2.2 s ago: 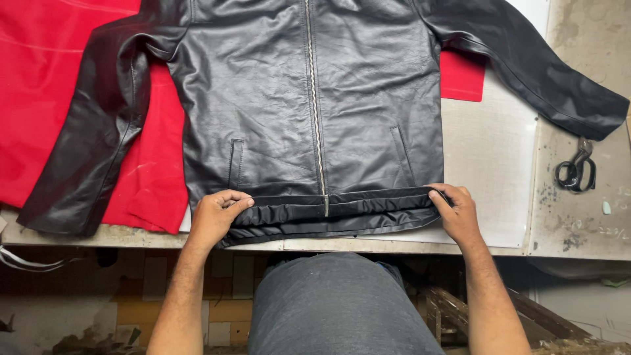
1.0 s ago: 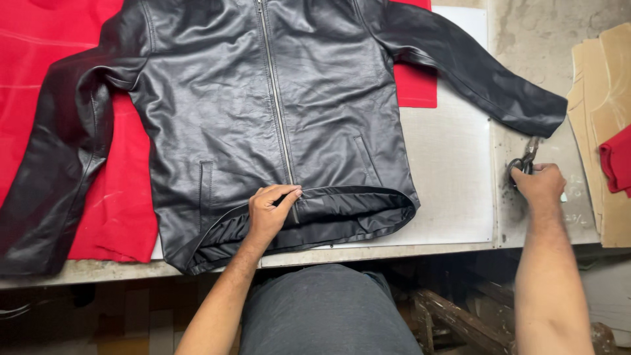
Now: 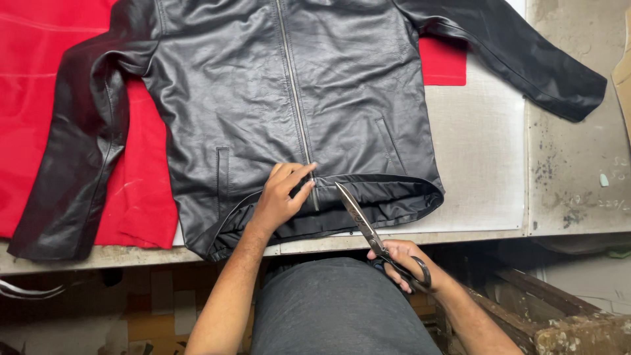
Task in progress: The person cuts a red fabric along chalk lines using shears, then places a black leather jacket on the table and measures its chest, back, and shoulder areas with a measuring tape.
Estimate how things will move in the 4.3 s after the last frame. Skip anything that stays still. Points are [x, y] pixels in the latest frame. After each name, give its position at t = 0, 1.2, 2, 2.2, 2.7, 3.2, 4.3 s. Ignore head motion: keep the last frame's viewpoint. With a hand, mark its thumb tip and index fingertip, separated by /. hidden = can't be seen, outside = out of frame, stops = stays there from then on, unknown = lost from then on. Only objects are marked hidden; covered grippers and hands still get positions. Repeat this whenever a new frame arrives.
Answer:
black leather jacket: [295, 84] [295, 88] [295, 89] [294, 91] [296, 99] [295, 99] [297, 93]
black-handled tailor's shears: [380, 247] [366, 236] [365, 241] [368, 246] [372, 243] [367, 249] [364, 250]
left hand: [314, 185]/[316, 167] [316, 179]/[312, 175] [314, 188]/[310, 184] [301, 177]/[298, 174] [314, 204]/[307, 186] [304, 191]/[302, 190] [306, 201]/[303, 199]
right hand: [388, 248]/[370, 257] [388, 220]/[369, 257] [380, 228]/[366, 261] [384, 236]/[372, 267] [388, 233]/[375, 265] [387, 234]/[373, 269] [374, 247]/[371, 270]

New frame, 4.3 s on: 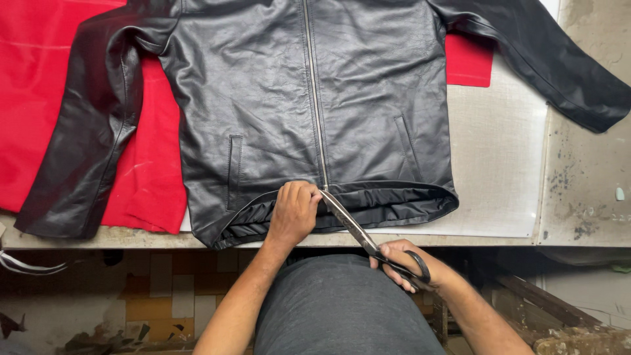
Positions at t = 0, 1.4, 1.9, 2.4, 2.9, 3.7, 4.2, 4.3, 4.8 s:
black leather jacket: [315, 84] [311, 102] [309, 101] [309, 99] [309, 101] [308, 100] stops
black-handled tailor's shears: [373, 248] [404, 283] [397, 286] [388, 284] [392, 285] [380, 283] [378, 282] [377, 281] [417, 260]
left hand: [318, 195]/[314, 193] [324, 261]/[313, 263] [327, 237]/[325, 233] [325, 235]/[322, 232] [312, 244]/[307, 246] [316, 237]/[310, 228] [316, 232]/[313, 231] [316, 233]/[313, 231] [276, 255]/[269, 253]
right hand: [383, 246]/[378, 269] [408, 275]/[410, 290] [409, 268]/[394, 287] [396, 259]/[383, 284] [397, 266]/[387, 287] [386, 261]/[377, 284] [383, 260]/[374, 283] [381, 260]/[373, 283] [415, 265]/[409, 264]

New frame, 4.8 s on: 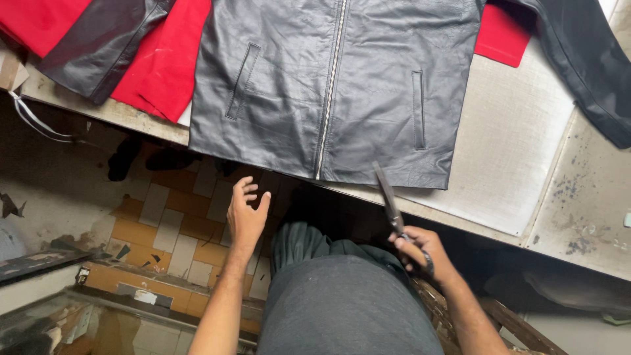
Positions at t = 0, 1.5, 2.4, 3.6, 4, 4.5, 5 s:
black leather jacket: [338, 37] [338, 37] [344, 40] [345, 49] [343, 50] [346, 46] [356, 39]
black-handled tailor's shears: [398, 225] [596, 183] [601, 194] stops
left hand: [265, 192]/[259, 188] [210, 100]/[204, 87] outside outside outside outside outside
right hand: [396, 239]/[391, 240] [561, 207]/[591, 189] [413, 145]/[440, 125] [415, 146]/[443, 127] [423, 139]/[445, 123] outside/[494, 25] [493, 13]/[495, 28]

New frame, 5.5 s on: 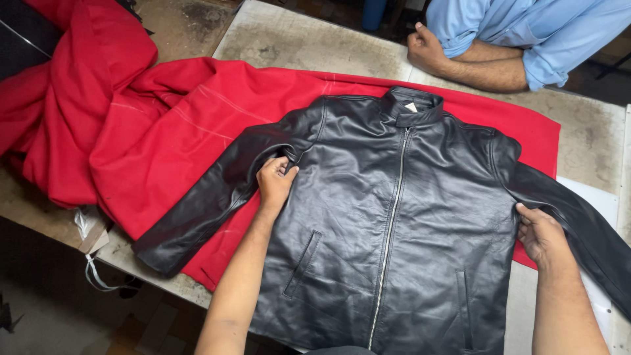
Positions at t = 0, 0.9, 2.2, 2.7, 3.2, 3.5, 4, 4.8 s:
black leather jacket: [390, 219] [387, 218] [385, 206] [383, 204] [386, 206] [379, 207] [384, 215] [390, 216]
left hand: [297, 166]/[290, 159] [295, 158]/[290, 158] [473, 266]/[481, 227] [462, 261]/[465, 220] [481, 211]/[486, 186] [462, 181]/[470, 181] [476, 222]/[485, 201] [294, 152]/[287, 157]
right hand: [517, 204]/[520, 209] [529, 206]/[522, 214] [545, 190]/[536, 209] [494, 201]/[520, 178] [430, 252]/[466, 231] [429, 261]/[455, 246] [506, 207]/[507, 206] [512, 202]/[511, 202]

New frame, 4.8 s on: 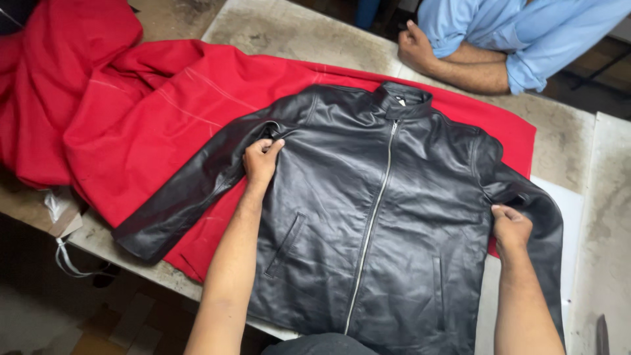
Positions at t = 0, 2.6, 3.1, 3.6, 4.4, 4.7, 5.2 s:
black leather jacket: [375, 209] [368, 200] [368, 200] [368, 200] [368, 200] [368, 200] [364, 191]
yellow and white measuring tape: hidden hidden hidden [287, 331] [424, 193] [459, 221] [471, 229]
right hand: [491, 200]/[490, 201] [312, 345]/[302, 342] outside [337, 257]/[334, 251] [521, 195]/[549, 179] [405, 205]/[395, 198] [403, 220]/[405, 218]

